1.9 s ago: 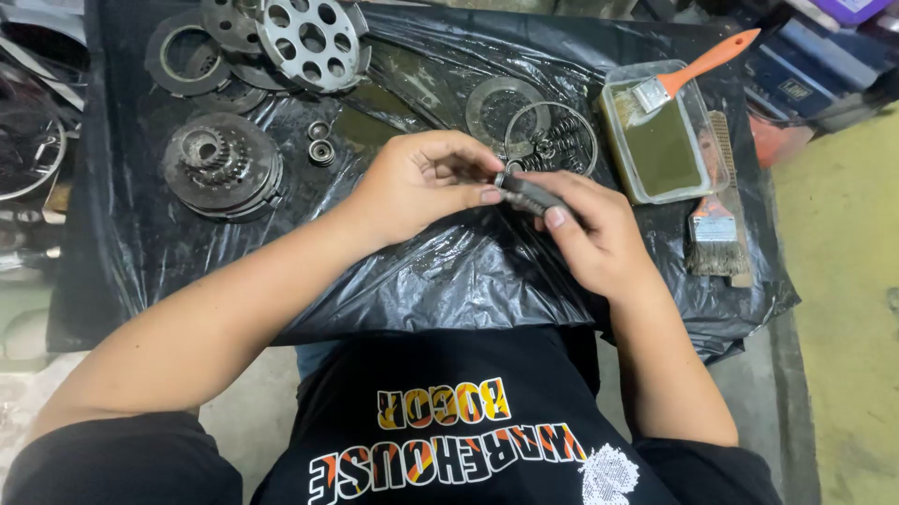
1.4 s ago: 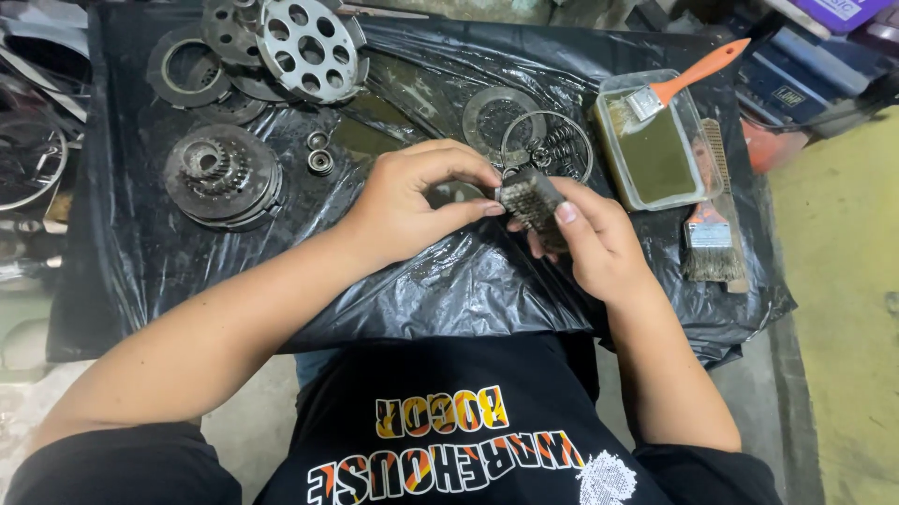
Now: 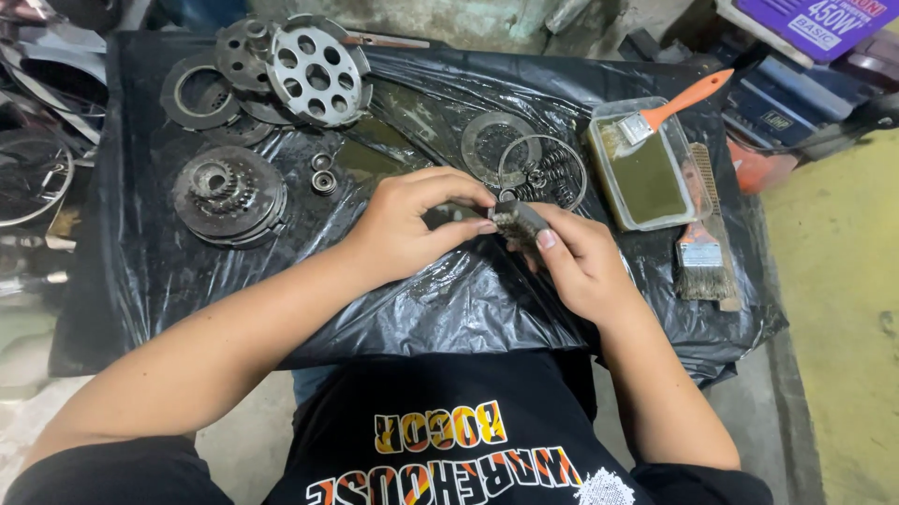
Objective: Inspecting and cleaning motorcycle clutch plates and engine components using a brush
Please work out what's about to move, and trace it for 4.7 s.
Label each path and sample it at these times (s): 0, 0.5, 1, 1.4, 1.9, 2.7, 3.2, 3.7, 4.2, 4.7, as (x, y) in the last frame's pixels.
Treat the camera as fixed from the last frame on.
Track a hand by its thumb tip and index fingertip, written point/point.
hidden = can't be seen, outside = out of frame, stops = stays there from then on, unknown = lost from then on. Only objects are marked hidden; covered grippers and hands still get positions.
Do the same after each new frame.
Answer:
small metal ring: (492, 215) (490, 207) (486, 208) (489, 200) (494, 205) (491, 203) (481, 185) stops
dark block wire brush: (521, 224) (517, 220) (519, 217) (516, 216) (524, 230) (540, 227) (562, 194) (529, 197) (526, 196) (518, 207)
left hand: (488, 220)/(489, 204) (487, 217)/(489, 189) (484, 210)/(489, 195) (488, 209)/(487, 183) (487, 212)/(492, 203) (488, 214)/(492, 193) (474, 196)/(482, 170) stops
right hand: (546, 229)/(512, 212) (534, 238)/(512, 196) (523, 232)/(496, 224) (516, 237)/(500, 214) (543, 222)/(515, 194) (565, 202)/(531, 189) (593, 174)/(557, 156) (521, 215)/(526, 172) (518, 214)/(529, 171) (502, 229)/(514, 186)

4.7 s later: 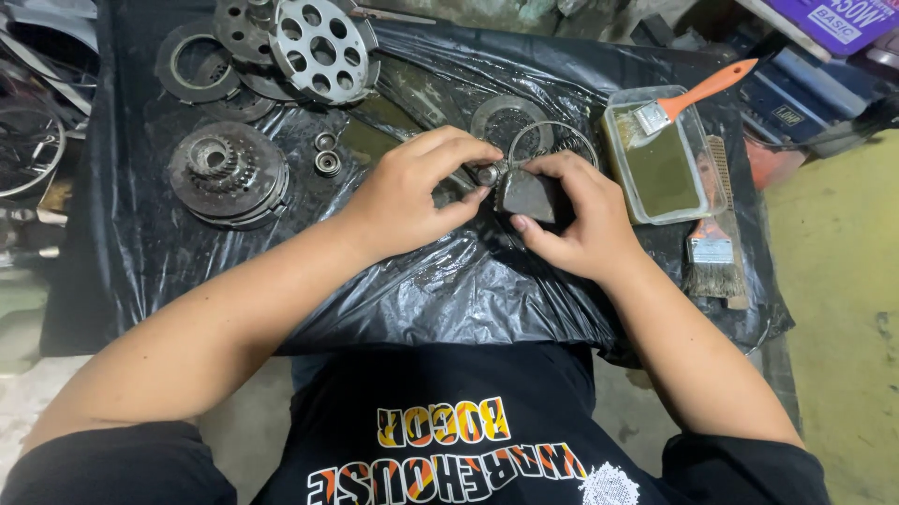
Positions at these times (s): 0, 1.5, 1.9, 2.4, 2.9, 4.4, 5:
small metal ring: (487, 175) (487, 185) (494, 178) (487, 181) (486, 185) (495, 219) (504, 230)
dark block wire brush: (531, 195) (533, 197) (536, 193) (535, 193) (525, 203) (537, 212) (535, 199)
left hand: (482, 187)/(498, 155) (487, 196)/(502, 172) (485, 184)/(498, 165) (481, 175)/(492, 157) (484, 182)/(491, 165) (494, 218)/(499, 199) (503, 230)/(505, 211)
right hand: (513, 218)/(527, 173) (514, 213)/(524, 175) (520, 204)/(529, 170) (518, 209)/(529, 169) (507, 225)/(522, 180) (523, 237)/(521, 188) (517, 220)/(525, 173)

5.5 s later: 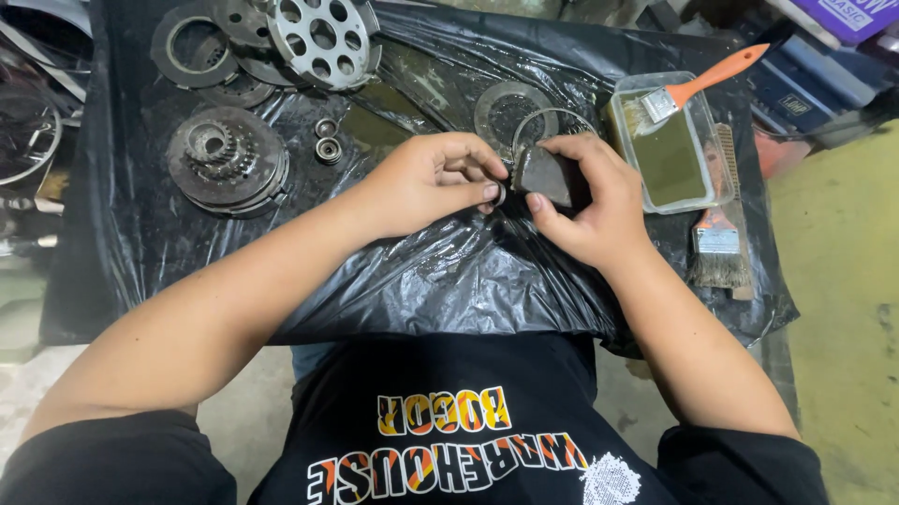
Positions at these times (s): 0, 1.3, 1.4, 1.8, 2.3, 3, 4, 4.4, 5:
small metal ring: (497, 194) (493, 168) (495, 168) (499, 164) (505, 171) (506, 169) (494, 151) (494, 152) (497, 163)
dark block wire brush: (545, 175) (534, 187) (534, 186) (529, 191) (525, 187) (526, 186) (544, 167) (533, 170) (532, 175)
left hand: (494, 193)/(506, 172) (487, 172)/(495, 148) (488, 172)/(495, 149) (491, 174)/(500, 142) (495, 177)/(511, 157) (498, 176)/(509, 158) (484, 152)/(494, 129) (484, 157)/(490, 136) (494, 175)/(502, 140)
right hand: (529, 195)/(546, 152) (518, 205)/(529, 160) (518, 206)/(530, 160) (512, 204)/(521, 162) (545, 186)/(510, 181) (538, 193)/(519, 166) (550, 181)/(542, 143) (565, 167)/(530, 154) (542, 184)/(525, 150)

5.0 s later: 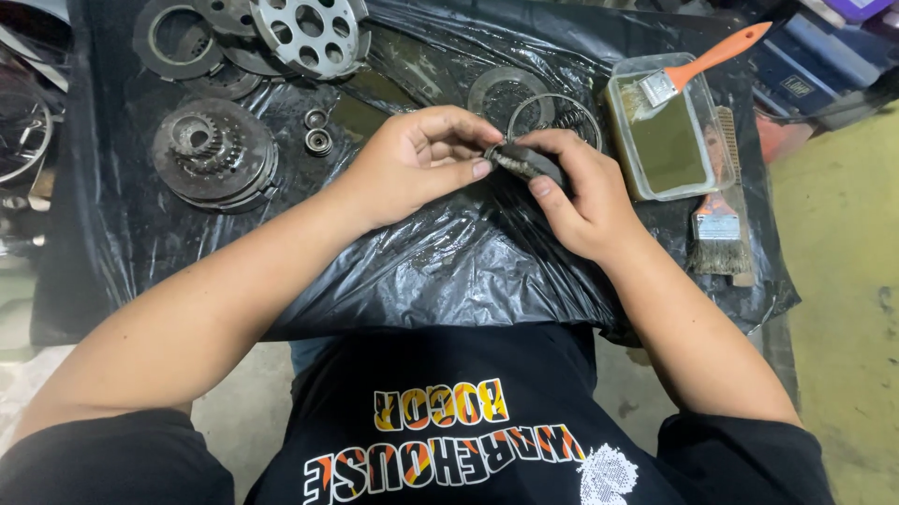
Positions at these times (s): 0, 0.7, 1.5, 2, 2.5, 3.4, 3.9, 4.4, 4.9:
right hand: (538, 174)/(521, 140) (519, 197)/(513, 152) (514, 189)/(528, 146) (513, 196)/(522, 151) (512, 201)/(520, 154) (517, 200)/(521, 154) (522, 194)/(524, 147) stops

